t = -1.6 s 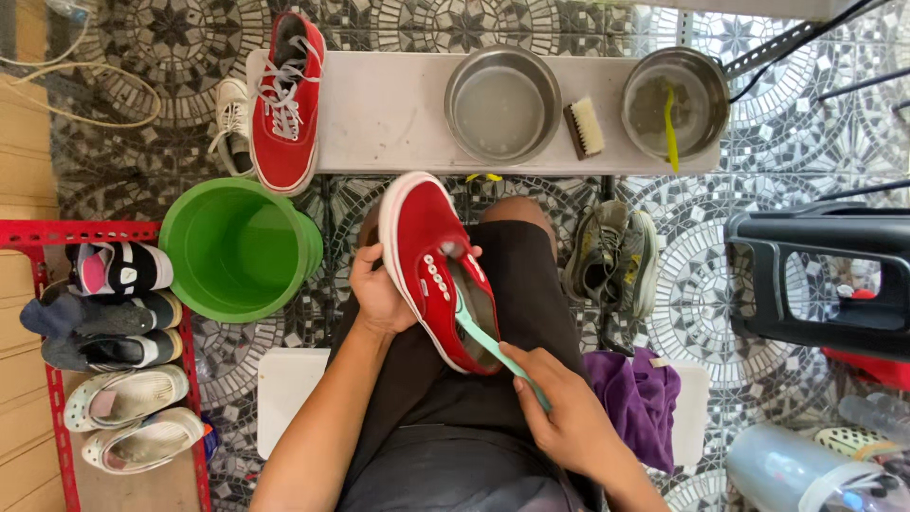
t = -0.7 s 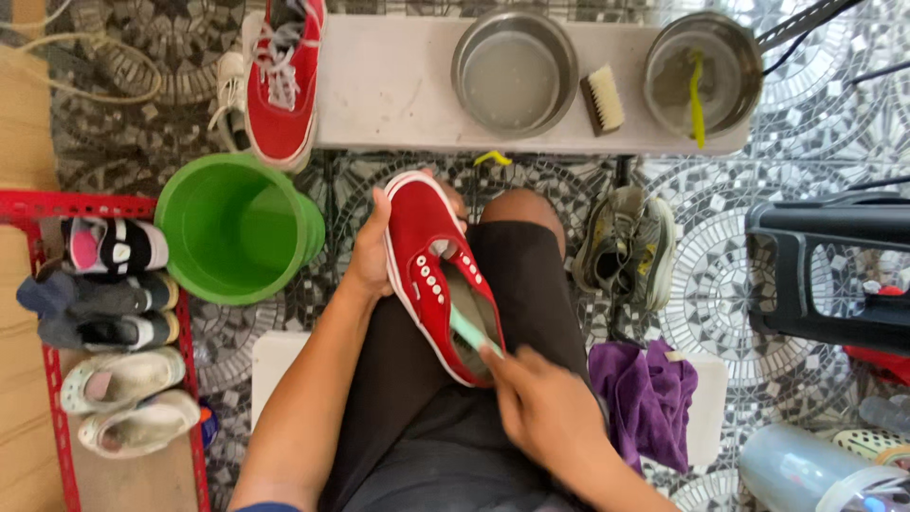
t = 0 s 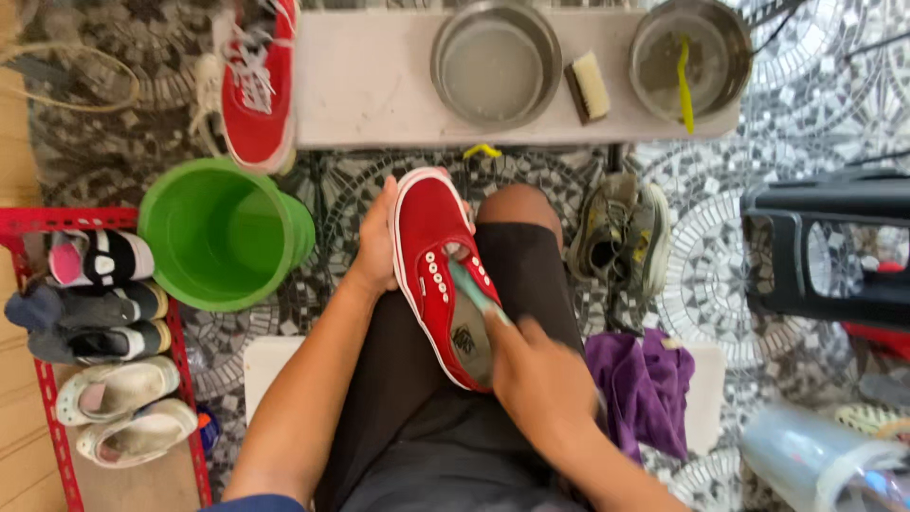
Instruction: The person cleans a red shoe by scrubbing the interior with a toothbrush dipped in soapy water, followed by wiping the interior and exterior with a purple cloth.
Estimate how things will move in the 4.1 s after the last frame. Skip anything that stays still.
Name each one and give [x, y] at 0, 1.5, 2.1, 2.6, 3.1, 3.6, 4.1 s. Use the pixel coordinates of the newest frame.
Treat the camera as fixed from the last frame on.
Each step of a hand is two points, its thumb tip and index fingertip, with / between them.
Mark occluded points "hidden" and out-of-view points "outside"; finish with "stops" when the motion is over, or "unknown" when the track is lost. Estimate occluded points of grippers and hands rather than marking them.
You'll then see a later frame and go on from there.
mint green long-handled brush: [492, 310] [512, 338] [496, 307] [497, 313] [503, 334] [500, 357] [478, 328]
left hand: [397, 173]/[448, 171] [424, 174]/[455, 194] [419, 176]/[458, 190] [410, 178]/[456, 190] [412, 176]/[457, 189] [403, 176]/[452, 192] [396, 175]/[453, 192]
right hand: [500, 344]/[482, 319] [529, 370]/[513, 340] [509, 341]/[496, 311] [505, 349]/[493, 313] [511, 368]/[498, 329] [519, 403]/[503, 356] [487, 351]/[470, 319]

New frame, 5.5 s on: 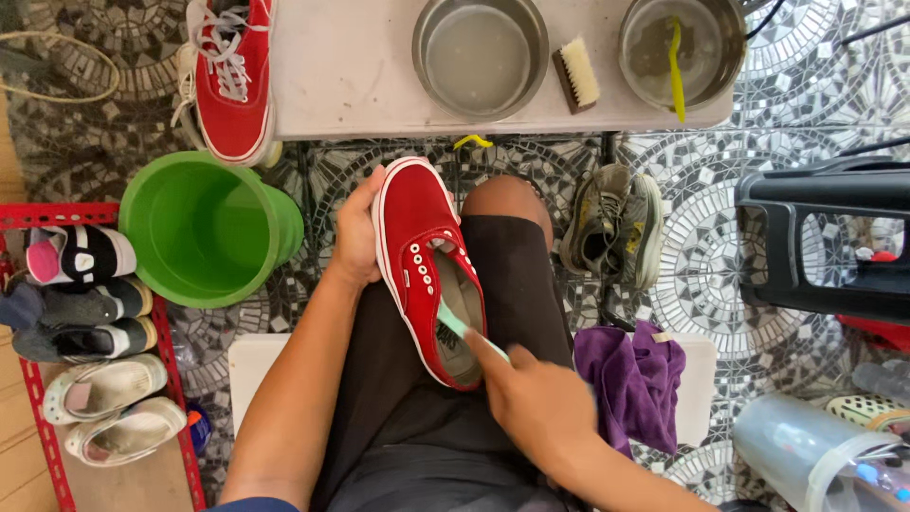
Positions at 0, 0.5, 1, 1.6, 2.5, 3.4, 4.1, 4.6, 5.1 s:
red canvas shoe without laces: [428, 272] [425, 269] [419, 268] [428, 271] [445, 272] [437, 271] [472, 289] [445, 279] [471, 314]
mint green long-handled brush: [483, 343] [474, 353] [458, 312] [477, 323] [496, 273] [492, 333] [567, 348] [557, 302] [546, 319]
left hand: [380, 169]/[433, 167] [375, 168]/[426, 167] [377, 161]/[424, 164] [387, 171]/[425, 183] [417, 166]/[436, 187] [391, 172]/[424, 177] [380, 204]/[416, 155] [294, 257]/[331, 200] [418, 344]/[400, 245]
right hand: [487, 371]/[468, 330] [488, 383]/[470, 348] [468, 333]/[446, 304] [479, 343]/[455, 296] [493, 301]/[471, 266] [504, 351]/[481, 328] [602, 373]/[598, 355] [599, 313]/[600, 301] [572, 315]/[587, 298]

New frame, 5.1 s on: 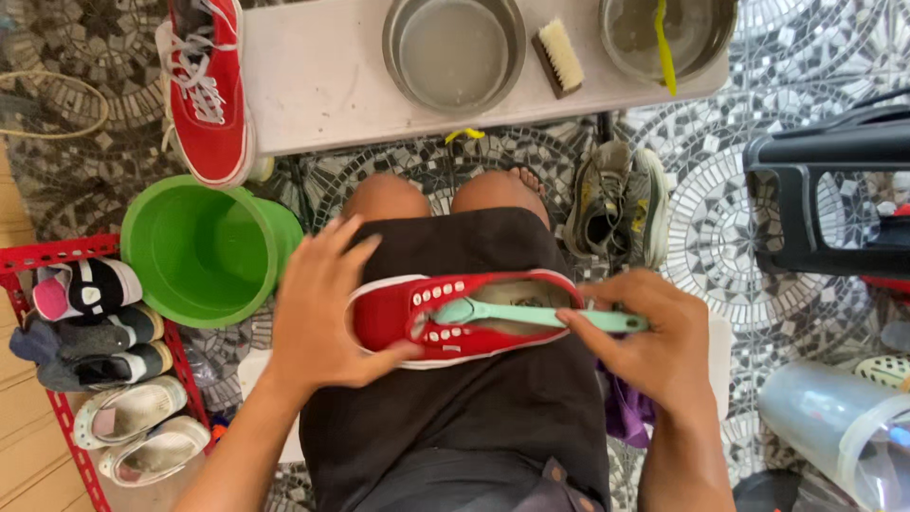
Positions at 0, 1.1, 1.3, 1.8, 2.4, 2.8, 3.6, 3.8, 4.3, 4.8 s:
red canvas shoe without laces: [462, 317] [472, 318] [476, 315] [471, 302] [457, 311] [460, 304] [458, 301] [465, 300] stops
mint green long-handled brush: [537, 316] [492, 342] [546, 327] [551, 298] [503, 321] [513, 303] [508, 301] [487, 310] [500, 299] [495, 325]
left hand: [412, 353]/[382, 255] [483, 356]/[433, 286] [482, 351]/[430, 283] [480, 346]/[427, 279] [449, 361]/[426, 279] [452, 349]/[420, 269] [450, 345]/[415, 259] [454, 342]/[416, 261] [455, 338]/[421, 259] [453, 339]/[423, 266]
right hand: [564, 309]/[577, 291] [617, 295]/[575, 335] [697, 308]/[640, 345] [708, 278]/[667, 287] [508, 341]/[494, 324] [544, 320]/[521, 314] [538, 319]/[521, 311] [512, 326]/[495, 308] [530, 317]/[512, 299] [522, 342]/[511, 326]

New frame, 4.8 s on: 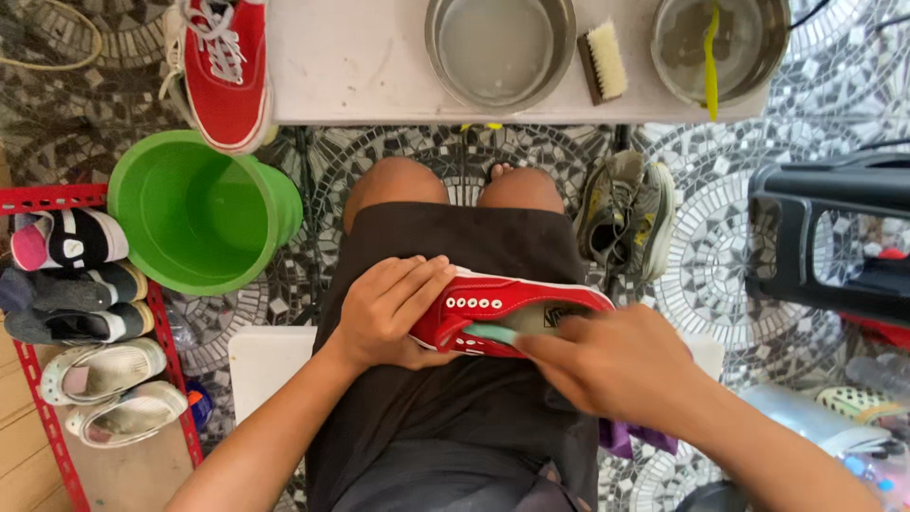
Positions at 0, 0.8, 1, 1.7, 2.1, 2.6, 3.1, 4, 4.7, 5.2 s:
mint green long-handled brush: [512, 337] [536, 333] [548, 340] [527, 330] [563, 332] [569, 330] [555, 320] [658, 340] [746, 86] [743, 90]
left hand: [467, 346]/[447, 269] [465, 343]/[439, 264] [470, 344]/[442, 267] [468, 345]/[441, 263] [470, 345]/[442, 260] [468, 345]/[438, 260] [471, 346]/[439, 258] [465, 346]/[427, 251] stops
right hand: [539, 359]/[527, 340] [556, 362]/[536, 339] [578, 374]/[552, 344] [539, 359]/[509, 325] [599, 372]/[578, 338] [611, 370]/[588, 336] [586, 351]/[568, 326] [759, 386]/[732, 362] [758, 109]/[755, 104] [760, 112]/[754, 105]

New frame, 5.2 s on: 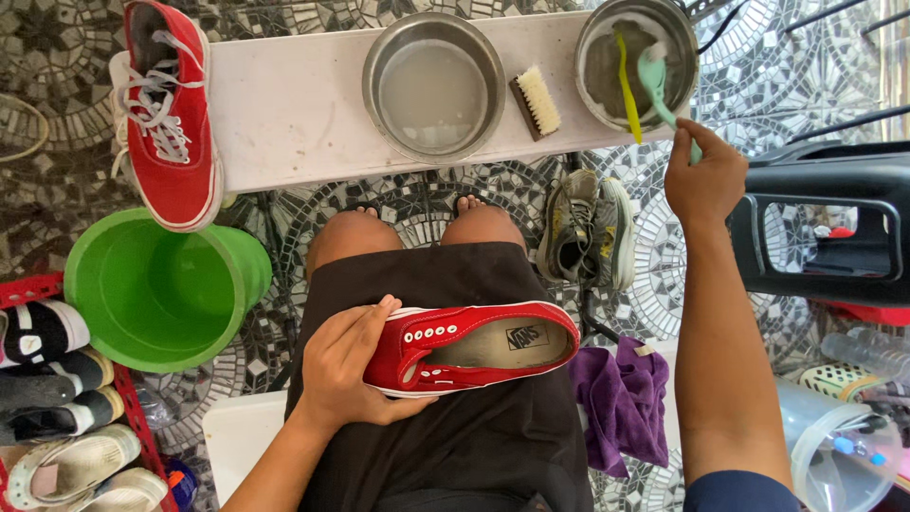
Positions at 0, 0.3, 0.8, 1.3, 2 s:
mint green long-handled brush: [665, 110] [680, 106] [679, 110] [607, 99] [479, 110]
right hand: [684, 128]/[678, 122] [697, 131]/[696, 119] [685, 144]/[686, 133] [635, 136]/[624, 123] [509, 137]/[501, 123]

